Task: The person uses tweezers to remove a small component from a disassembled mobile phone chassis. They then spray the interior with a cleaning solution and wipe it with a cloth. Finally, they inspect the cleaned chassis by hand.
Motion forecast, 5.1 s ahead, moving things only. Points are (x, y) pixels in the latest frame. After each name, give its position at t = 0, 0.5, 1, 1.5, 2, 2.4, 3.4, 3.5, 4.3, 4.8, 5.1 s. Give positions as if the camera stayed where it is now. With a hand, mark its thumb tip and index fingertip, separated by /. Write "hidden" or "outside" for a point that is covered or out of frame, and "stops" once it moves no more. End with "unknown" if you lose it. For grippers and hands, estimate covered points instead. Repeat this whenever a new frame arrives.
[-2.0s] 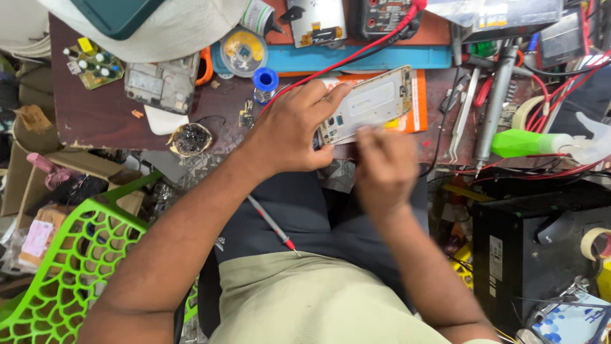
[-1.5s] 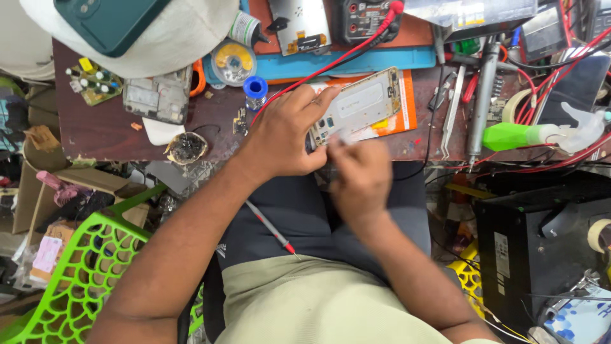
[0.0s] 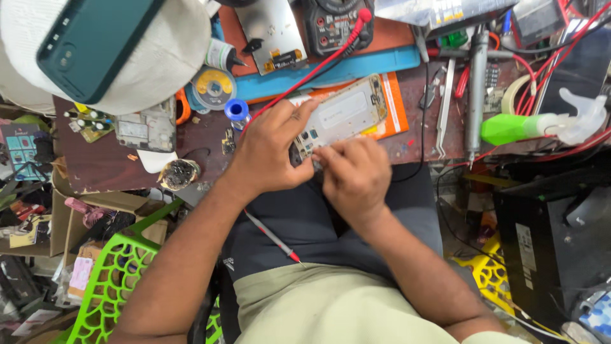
gold and white phone chassis: (340, 117) (342, 113) (343, 111) (345, 111) (348, 111) (346, 115) (331, 130) stops
small grey cleaning cloth: (317, 157) (321, 151) (306, 168) (318, 156) (330, 143) (341, 132) (405, 147) (415, 148) (379, 153) (370, 154) (376, 155)
left hand: (311, 160)/(317, 99) (312, 160)/(316, 97) (311, 158)/(317, 96) (316, 164)/(319, 96) (317, 164)/(320, 97) (317, 159)/(319, 98) (304, 159)/(315, 102) (310, 160)/(315, 104) (331, 159)/(318, 103) stops
right hand: (333, 150)/(328, 148) (339, 141)/(341, 139) (343, 152)/(331, 148) (321, 155)/(307, 147) (327, 154)/(313, 149) (363, 129)/(356, 121) (404, 140)/(399, 127) (412, 142)/(407, 131) (382, 143)/(398, 143) (376, 156)/(378, 162) (379, 151)/(379, 157)

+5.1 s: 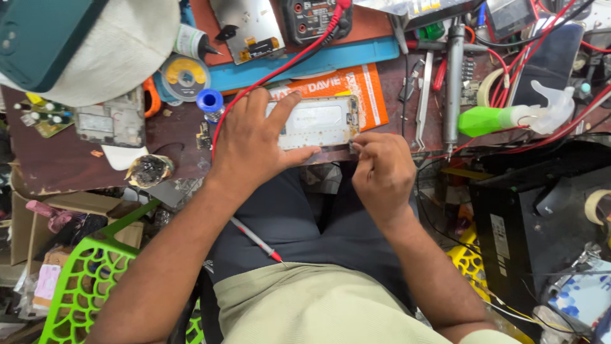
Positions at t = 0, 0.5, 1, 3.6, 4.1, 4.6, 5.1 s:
gold and white phone chassis: (311, 122) (307, 125) (310, 126) (325, 151) (325, 151) (325, 151) (319, 115)
small grey cleaning cloth: (355, 146) (354, 138) (335, 155) (423, 112) (423, 112) (423, 112) (370, 70)
right hand: (359, 144)/(359, 150) (363, 143)/(360, 145) (345, 148)/(359, 149) unknown

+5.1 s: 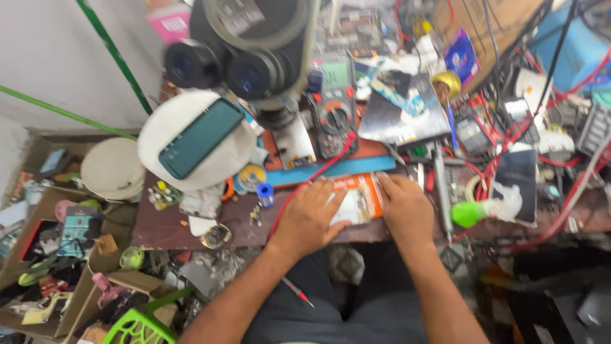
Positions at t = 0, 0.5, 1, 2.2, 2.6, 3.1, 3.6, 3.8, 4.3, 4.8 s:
gold and white phone chassis: (342, 207) (340, 208) (333, 209) hidden hidden (329, 206) (337, 211) stops
small grey cleaning cloth: (381, 178) (379, 176) (363, 192) hidden hidden (378, 175) (358, 196) (365, 201) (361, 192) (366, 198)
left hand: (347, 224)/(343, 190) (346, 230)/(338, 193) (355, 229)/(343, 188) outside/(279, 209) (233, 343)/(269, 205) (347, 224)/(339, 195) (348, 234)/(332, 191) stops
right hand: (382, 186)/(381, 175) (387, 192)/(382, 177) (373, 199)/(368, 186) (356, 204)/(356, 192) (363, 202)/(361, 190) (392, 189)/(386, 178) (363, 194)/(362, 183) (369, 201)/(378, 179) (368, 190)/(390, 173) (366, 196)/(385, 182)

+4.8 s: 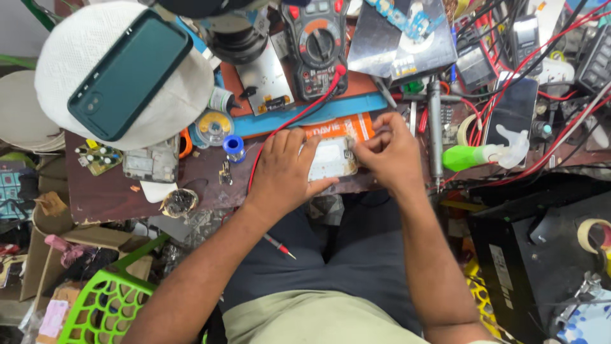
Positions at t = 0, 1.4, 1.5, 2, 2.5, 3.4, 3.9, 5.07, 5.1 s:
small grey cleaning cloth: (351, 142) (329, 142) (327, 142) (341, 148) (354, 153) (344, 145) (322, 137) (338, 139) (346, 140)
orange and white Happy Davie packet: (334, 133) (334, 133) (334, 133) (334, 133) (337, 149) (335, 150) (341, 146) stops
left hand: (333, 184)/(316, 137) (329, 191)/(310, 121) (328, 191)/(310, 122) (326, 191)/(313, 126) (333, 190)/(322, 180) (332, 187)/(329, 175) (327, 190)/(326, 180) (331, 184)/(329, 172) (332, 184)/(329, 171)
right hand: (351, 140)/(372, 123) (309, 141)/(325, 131) (324, 145)/(344, 134) (310, 141)/(327, 134) (355, 154)/(364, 143) (343, 147)/(355, 139) (323, 137)/(336, 132) (343, 141)/(358, 137) (350, 143)/(365, 139)

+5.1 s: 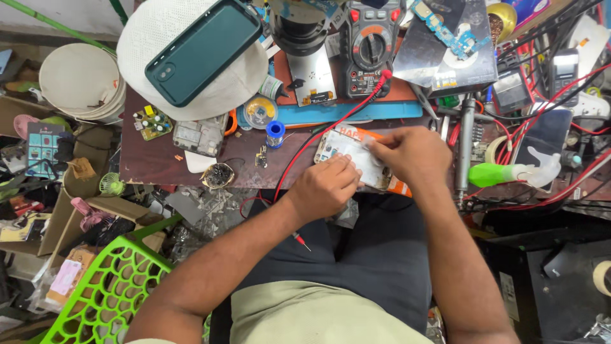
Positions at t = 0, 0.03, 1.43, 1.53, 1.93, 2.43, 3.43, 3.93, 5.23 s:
gold and white phone chassis: (353, 160) (355, 160) (367, 189) (368, 189) (374, 193) (370, 198) (398, 232) (392, 229) (355, 260)
small grey cleaning cloth: (368, 143) (375, 146) (416, 130) stops
left hand: (356, 185)/(355, 173) (357, 185)/(356, 172) (341, 149)/(362, 163) (342, 150)/(364, 164) (342, 151)/(364, 164) (344, 154)/(363, 172) (393, 239)/(409, 219) (392, 233)/(400, 197) (327, 199)/(334, 210)
right hand: (371, 147)/(385, 145) (378, 150)/(392, 148) (377, 191)/(366, 177) (376, 191)/(367, 176) (374, 194)/(377, 180) (369, 199)/(375, 189) (389, 236)/(382, 218) (399, 228)/(381, 201) (354, 244)/(339, 256)

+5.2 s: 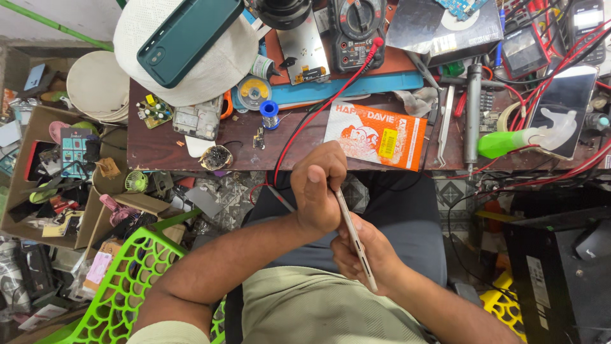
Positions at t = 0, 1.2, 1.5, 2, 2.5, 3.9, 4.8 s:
gold and white phone chassis: (355, 237) (425, 169) (422, 162) (415, 162) (367, 170) (376, 225) (372, 212)
left hand: (315, 170)/(330, 186) (314, 134)/(346, 146) (345, 138)/(367, 154) (354, 142)/(374, 155) (395, 176)/(354, 118) (408, 234)/(397, 177) (400, 208)/(387, 162)
right hand: (357, 224)/(344, 237) (447, 156)/(420, 165) (443, 160)/(421, 148) (438, 161)/(414, 152) (371, 186)/(365, 182) (502, 217)/(466, 187) (486, 200)/(454, 174)

